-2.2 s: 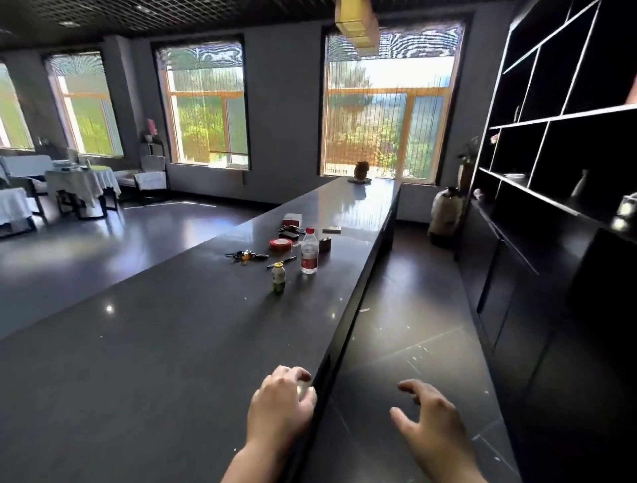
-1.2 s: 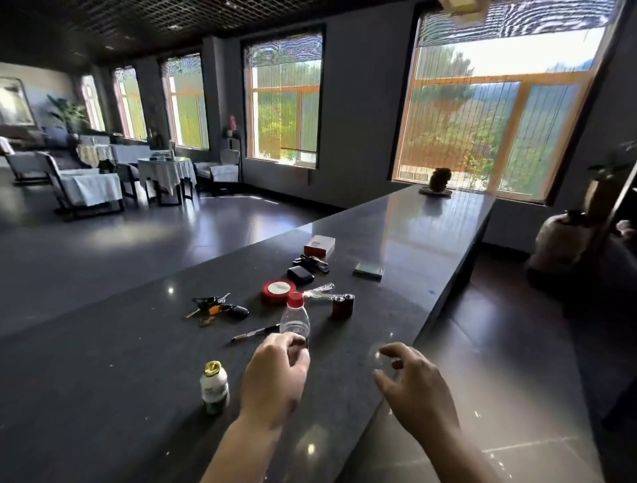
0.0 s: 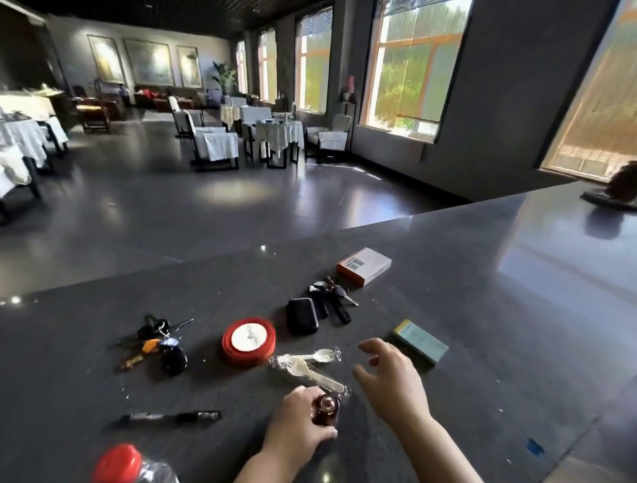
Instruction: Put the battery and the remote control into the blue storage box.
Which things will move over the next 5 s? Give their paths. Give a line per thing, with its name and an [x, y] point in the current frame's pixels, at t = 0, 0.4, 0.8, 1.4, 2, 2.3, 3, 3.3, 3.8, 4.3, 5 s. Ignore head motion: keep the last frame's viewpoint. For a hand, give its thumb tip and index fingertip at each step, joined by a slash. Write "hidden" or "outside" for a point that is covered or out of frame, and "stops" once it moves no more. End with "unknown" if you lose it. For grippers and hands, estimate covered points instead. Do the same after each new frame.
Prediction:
pair of red batteries: [325, 408] [257, 347] [250, 334] [219, 345] hidden hidden hidden hidden hidden hidden hidden
black rounded remote control: [302, 316] [302, 316] [298, 313] [278, 318] outside hidden hidden hidden hidden hidden hidden
left hand: [341, 432]/[330, 406] [277, 355]/[262, 338] [266, 337]/[248, 327] [247, 347]/[224, 329] unknown
right hand: [354, 364]/[358, 343] [305, 334]/[304, 308] [283, 323]/[306, 297] [269, 342]/[279, 307] outside unknown

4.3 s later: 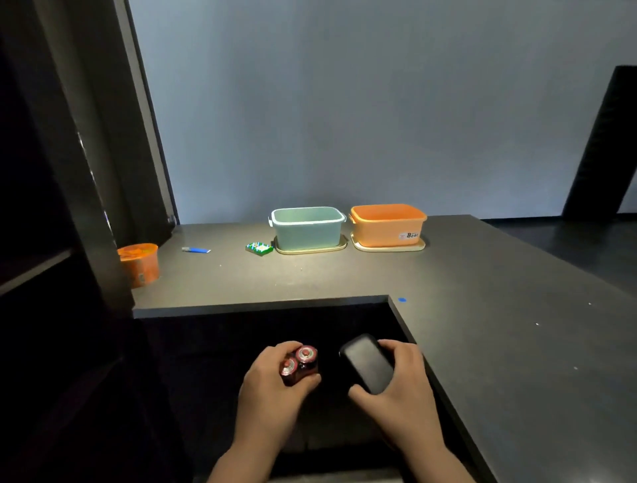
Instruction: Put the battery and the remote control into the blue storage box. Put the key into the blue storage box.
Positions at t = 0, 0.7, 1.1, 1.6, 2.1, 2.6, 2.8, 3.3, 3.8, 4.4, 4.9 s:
pair of red batteries: [300, 364] [284, 247] [298, 233] [299, 204] [313, 229] [313, 229] [313, 229] [313, 229] hidden hidden hidden
black rounded remote control: [368, 364] [322, 241] [326, 229] [333, 204] [331, 209] [321, 220] [321, 220] [322, 218] [322, 218] hidden hidden
left hand: [321, 380]/[308, 350] [294, 252]/[289, 238] [306, 237]/[301, 225] [308, 207]/[304, 197] [313, 216]/[313, 217] [303, 213]/[303, 214] [303, 213]/[303, 214] [311, 219]/[313, 213] [369, 236]/[374, 234] outside unknown
right hand: [351, 388]/[373, 345] [314, 253]/[325, 234] [320, 237]/[328, 223] [327, 212]/[334, 199] [326, 216]/[334, 204] [315, 224]/[326, 218] [317, 225]/[326, 218] [328, 212]/[332, 205] [389, 248]/[400, 243] outside unknown

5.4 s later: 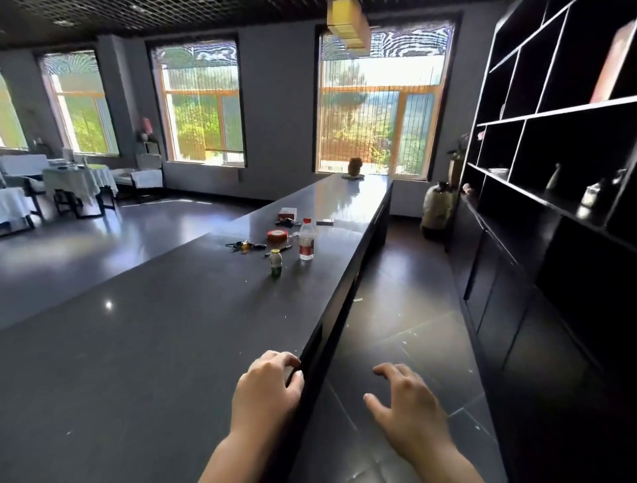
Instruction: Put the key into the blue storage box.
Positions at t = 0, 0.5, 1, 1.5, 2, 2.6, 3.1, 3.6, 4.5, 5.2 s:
key bunch with orange and blue keys: [245, 246] [245, 246] [245, 246] [245, 246] [245, 246] [245, 246] [248, 248] [255, 243] [310, 199] [415, 251]
key bunch with black strap: [287, 222] [287, 222] [287, 222] [287, 222] [287, 222] [287, 222] [280, 223] [289, 226] [314, 193] [389, 224]
left hand: [301, 367]/[304, 360] [363, 273]/[363, 272] [355, 238]/[355, 237] [348, 218]/[346, 218] [322, 222]/[321, 220] [264, 202]/[263, 203] [254, 244]/[248, 244] [251, 235]/[250, 234] [307, 190]/[308, 188] [410, 235]/[415, 234]
right hand: [363, 386]/[369, 361] [396, 284]/[397, 272] [375, 242]/[374, 235] [365, 221]/[364, 217] [339, 216]/[334, 212] [298, 206]/[294, 202] [281, 224]/[277, 222] [287, 222]/[288, 220] [310, 185]/[312, 186] [380, 222]/[379, 222]

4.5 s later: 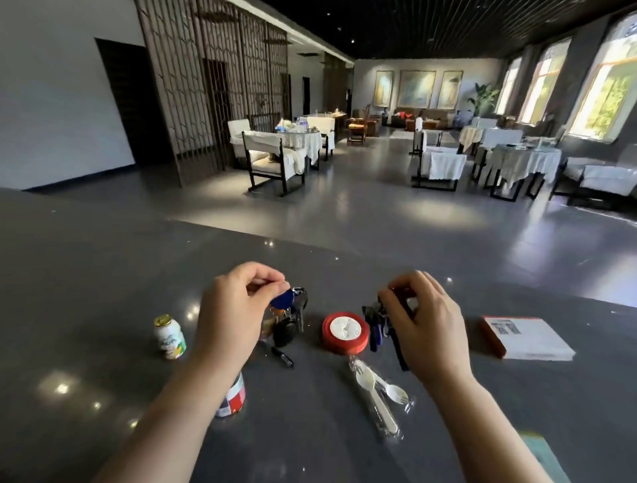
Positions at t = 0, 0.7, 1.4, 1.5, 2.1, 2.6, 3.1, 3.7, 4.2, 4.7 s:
key bunch with orange and blue keys: [285, 314] outside hidden outside outside outside outside outside outside outside
key bunch with black strap: [383, 324] outside outside outside outside outside outside outside outside outside
left hand: [284, 284]/[284, 281] outside unknown
right hand: [384, 291]/[393, 298] outside outside outside outside outside outside outside outside outside

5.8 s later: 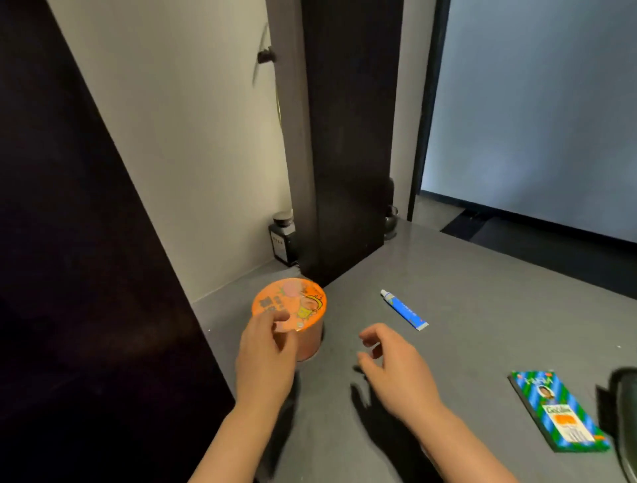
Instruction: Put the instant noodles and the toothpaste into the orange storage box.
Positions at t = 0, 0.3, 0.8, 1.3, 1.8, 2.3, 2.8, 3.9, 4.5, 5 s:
orange instant noodle cup: [292, 314] [291, 313] [318, 296] [338, 306] outside hidden outside outside stops
blue toothpaste tube: [404, 310] [404, 310] [404, 310] [417, 346] outside hidden hidden hidden hidden hidden
green and blue striped lozenge box: [557, 410] [557, 410] [557, 410] [557, 410] [557, 410] [557, 410] [557, 410] [557, 410] [545, 395] [573, 368]
left hand: [290, 331]/[288, 313] [286, 316]/[253, 296] [343, 325]/[286, 278] [365, 331]/[311, 288] outside/[618, 311] unknown
right hand: [359, 352]/[359, 338] [310, 320]/[321, 299] [395, 321]/[402, 295] [425, 357]/[429, 348] outside unknown

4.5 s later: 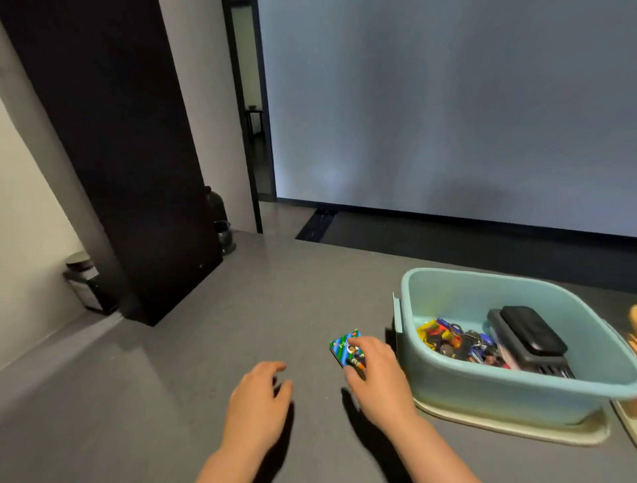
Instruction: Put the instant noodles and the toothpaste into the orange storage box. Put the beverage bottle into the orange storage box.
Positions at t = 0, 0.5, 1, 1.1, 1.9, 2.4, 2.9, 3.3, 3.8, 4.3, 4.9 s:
green and blue striped lozenge box: [349, 353] [353, 326] outside outside outside hidden hidden hidden hidden hidden hidden
left hand: [288, 376]/[286, 358] [336, 398]/[326, 365] outside/[622, 448] outside outside unknown
right hand: [346, 365]/[348, 337] [341, 346]/[361, 314] outside outside outside unknown

